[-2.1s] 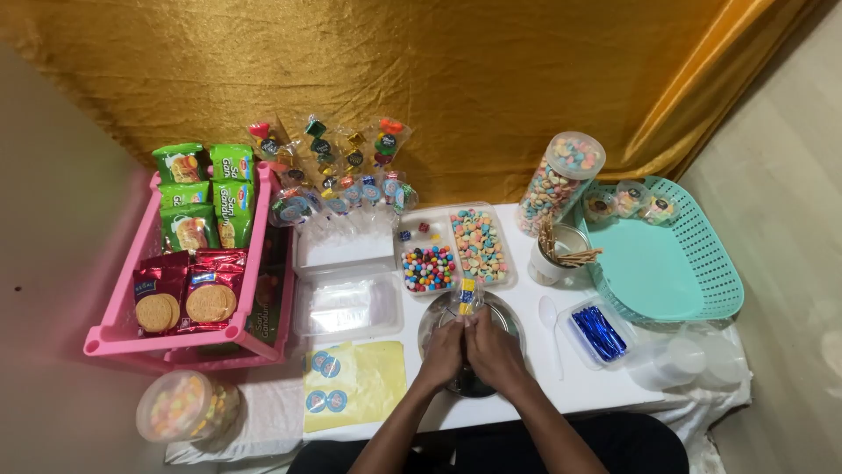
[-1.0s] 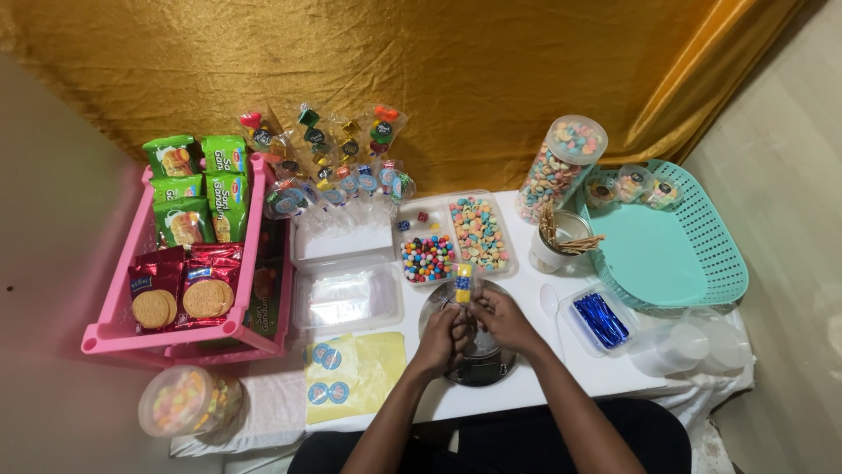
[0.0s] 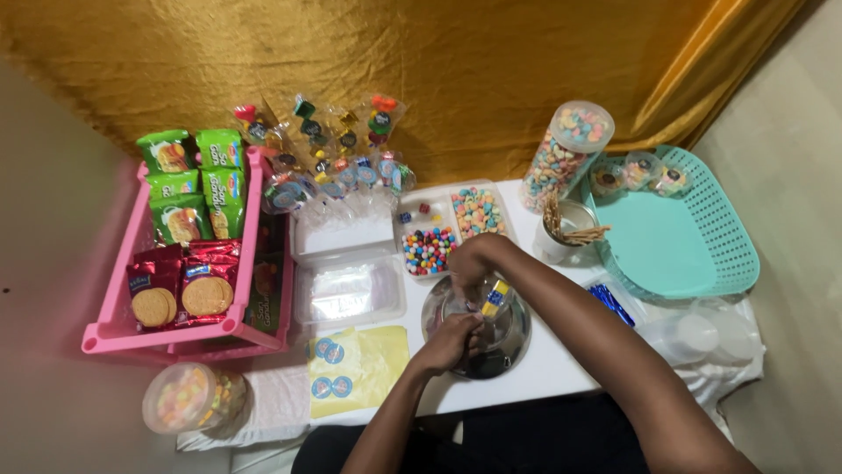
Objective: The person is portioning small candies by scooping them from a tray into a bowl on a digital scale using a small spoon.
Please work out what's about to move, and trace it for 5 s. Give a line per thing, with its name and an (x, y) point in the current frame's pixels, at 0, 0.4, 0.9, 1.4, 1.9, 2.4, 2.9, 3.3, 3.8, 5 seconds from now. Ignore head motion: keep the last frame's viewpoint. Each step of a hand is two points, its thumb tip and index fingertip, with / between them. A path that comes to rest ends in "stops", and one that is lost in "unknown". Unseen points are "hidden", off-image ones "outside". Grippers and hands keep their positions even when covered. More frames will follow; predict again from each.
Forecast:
wrapped yellow and blue candy skewer: (492, 303) (481, 295) (466, 286) (464, 286) (460, 285) (458, 283) (455, 284) (457, 282) (463, 281) (452, 273)
left hand: (481, 316)/(473, 332) (464, 307)/(460, 320) (459, 306)/(458, 316) (457, 303)/(456, 317) (455, 300)/(456, 318) (447, 298)/(445, 320) (445, 298)/(444, 319) (449, 296)/(448, 317) (458, 299)/(462, 299) (452, 296)/(452, 299)
right hand: (472, 303)/(467, 302) (465, 302)/(437, 289) (461, 309)/(454, 300) (472, 307)/(469, 298) (468, 303)/(481, 293) (461, 301)/(448, 287) (463, 305)/(459, 291) (462, 303)/(464, 282) (463, 303)/(473, 277) (463, 300)/(465, 292)

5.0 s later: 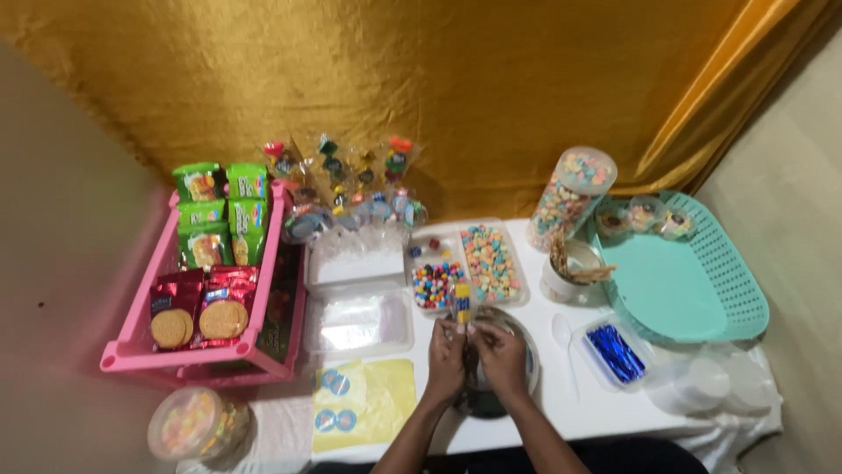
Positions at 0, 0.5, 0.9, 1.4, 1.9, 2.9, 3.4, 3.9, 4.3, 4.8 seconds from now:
wrapped yellow and blue candy skewer: (462, 307) (471, 308) (472, 312) (466, 338) (475, 352) (477, 356) stops
round blue sticker: (339, 384) (339, 384) (339, 384) (339, 384) (339, 384) (339, 384) (339, 384) (346, 383) (351, 380) (369, 382)
left hand: (461, 330)/(461, 332) (462, 329)/(464, 337) (464, 329)/(469, 337) (470, 338)/(462, 332) (474, 343)/(452, 325) (342, 393)/(326, 389) (310, 364)/(298, 375) (333, 388)/(332, 383) (337, 389)/(338, 385) (328, 377)/(321, 381)
right hand: (472, 334)/(474, 326) (471, 335)/(471, 327) (473, 329)/(471, 333) (472, 361)/(476, 360) (487, 377)/(492, 376) (482, 368)/(492, 373) (493, 360)/(513, 366) (358, 391)/(364, 373) (358, 389)/(359, 383) (377, 388)/(374, 381)

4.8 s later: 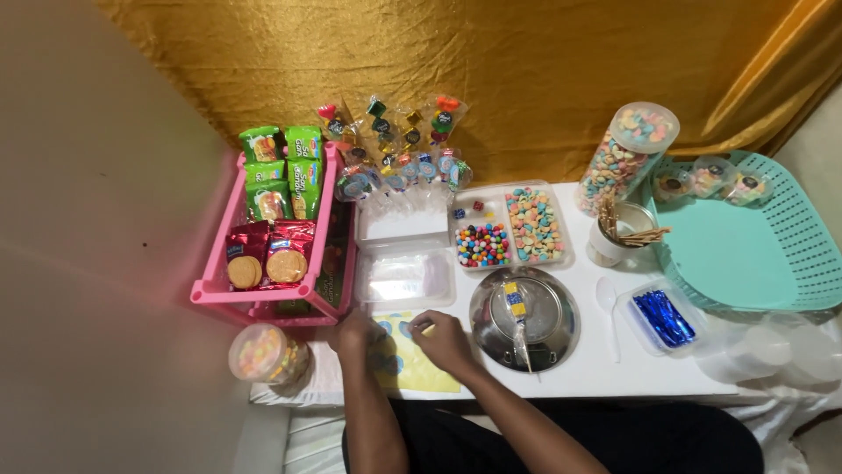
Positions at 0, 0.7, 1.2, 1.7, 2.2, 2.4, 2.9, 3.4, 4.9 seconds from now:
wrapped yellow and blue candy skewer: (517, 311) (517, 311) (522, 314) (517, 311) (520, 312) (522, 314) (524, 316) (523, 316) (355, 214)
round blue sticker: (407, 328) (526, 285) (519, 295) (521, 293) (523, 302) (526, 303) (527, 305) (525, 302) (357, 215)
left hand: (369, 322)/(363, 327) (418, 323)/(396, 322) (507, 294)/(496, 290) (515, 297)/(507, 287) (518, 299)/(511, 282) (520, 302)/(513, 284) (522, 304)/(516, 286) (520, 300)/(513, 285) (378, 236)/(378, 228)
right hand: (414, 334)/(411, 328) (530, 290)/(538, 284) (522, 300)/(530, 290) (518, 300)/(531, 289) (524, 295)/(529, 284) (528, 292)/(532, 288) (532, 296)/(534, 290) (528, 302)/(531, 292) (531, 294)/(529, 293)

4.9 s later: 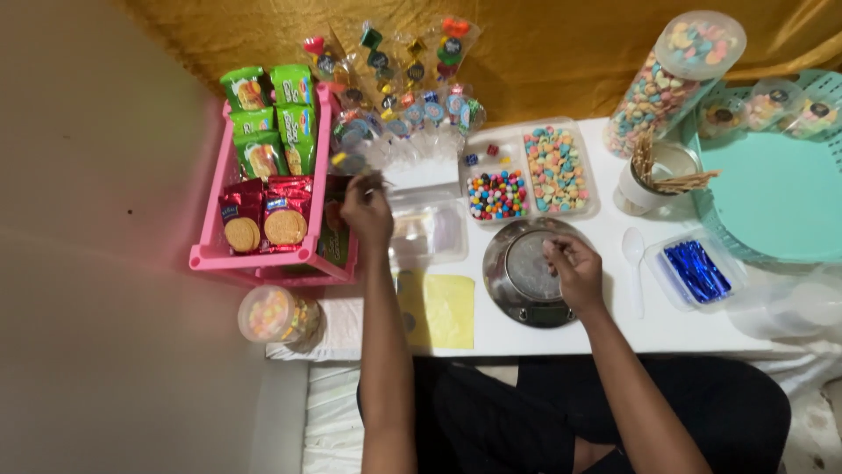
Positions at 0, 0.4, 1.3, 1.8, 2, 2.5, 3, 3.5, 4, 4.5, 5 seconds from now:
wrapped yellow and blue candy skewer: (349, 161) (337, 148) (343, 144) (340, 147) (339, 150) (343, 150) (346, 148) (343, 153) (345, 145) stops
round blue sticker: (351, 162) (336, 145) (342, 142) (340, 145) (338, 148) (343, 148) stops
left hand: (378, 185)/(376, 175) (361, 169)/(356, 171) (363, 171)/(365, 189) (364, 191)/(358, 181) (362, 182)/(354, 178) (359, 175)/(351, 171) (358, 173)/(352, 167) (361, 186)/(352, 184) (370, 184)/(344, 182) (563, 313)/(541, 252) (563, 304)/(543, 256)
right hand: (548, 245)/(545, 243) (542, 249)/(541, 246) (541, 253)/(540, 250) (542, 255)/(541, 252) (543, 255)/(541, 253) (545, 257)/(542, 256) (544, 256)/(541, 254) (542, 256)/(540, 255) (558, 254)/(554, 256) (589, 276)/(590, 291) (779, 306)/(830, 306)

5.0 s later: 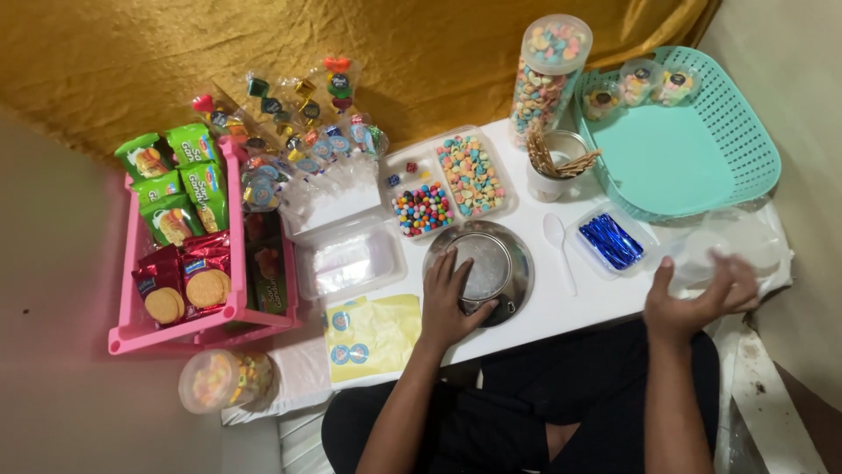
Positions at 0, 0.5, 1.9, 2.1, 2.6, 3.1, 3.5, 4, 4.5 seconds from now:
white plastic spoon: (559, 245) (559, 245) (559, 245) (559, 245) (559, 245) (550, 241) (524, 239) (450, 208) (438, 207)
left hand: (497, 301)/(470, 260) (496, 301)/(469, 260) (482, 317)/(442, 248) (484, 307)/(455, 263) (479, 301)/(449, 257) (477, 295)/(451, 253) stops
right hand: (671, 260)/(706, 251) (668, 250)/(713, 230) (501, 271)/(480, 256) (495, 267)/(479, 249) (478, 271)/(471, 252) (540, 267)/(561, 257) (530, 253)/(538, 251) (458, 208)/(469, 206) (447, 208)/(451, 207)

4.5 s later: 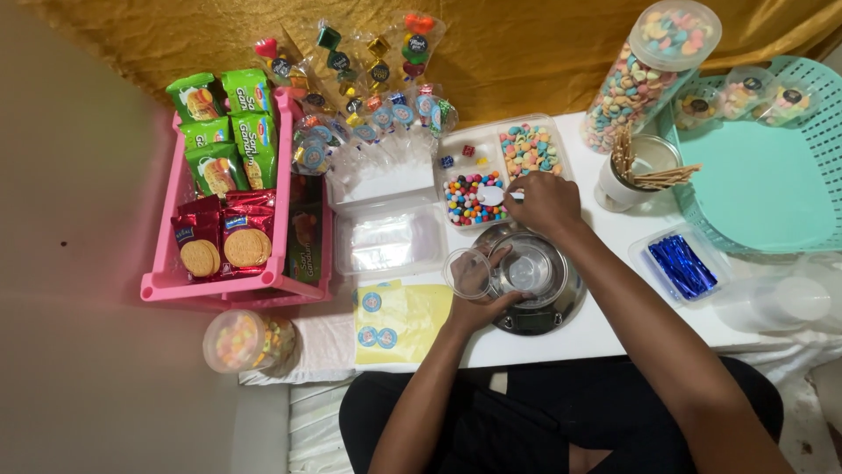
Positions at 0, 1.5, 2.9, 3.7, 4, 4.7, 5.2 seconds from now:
white plastic spoon: (501, 196) (545, 257) (545, 267) (525, 271) (522, 268) (538, 270) (547, 264)
right hand: (511, 198)/(513, 197) (562, 259)/(564, 253) (559, 273)/(571, 267) (554, 274)/(551, 276) (545, 279)/(540, 290) (551, 278)/(560, 263) (554, 276)/(562, 270)

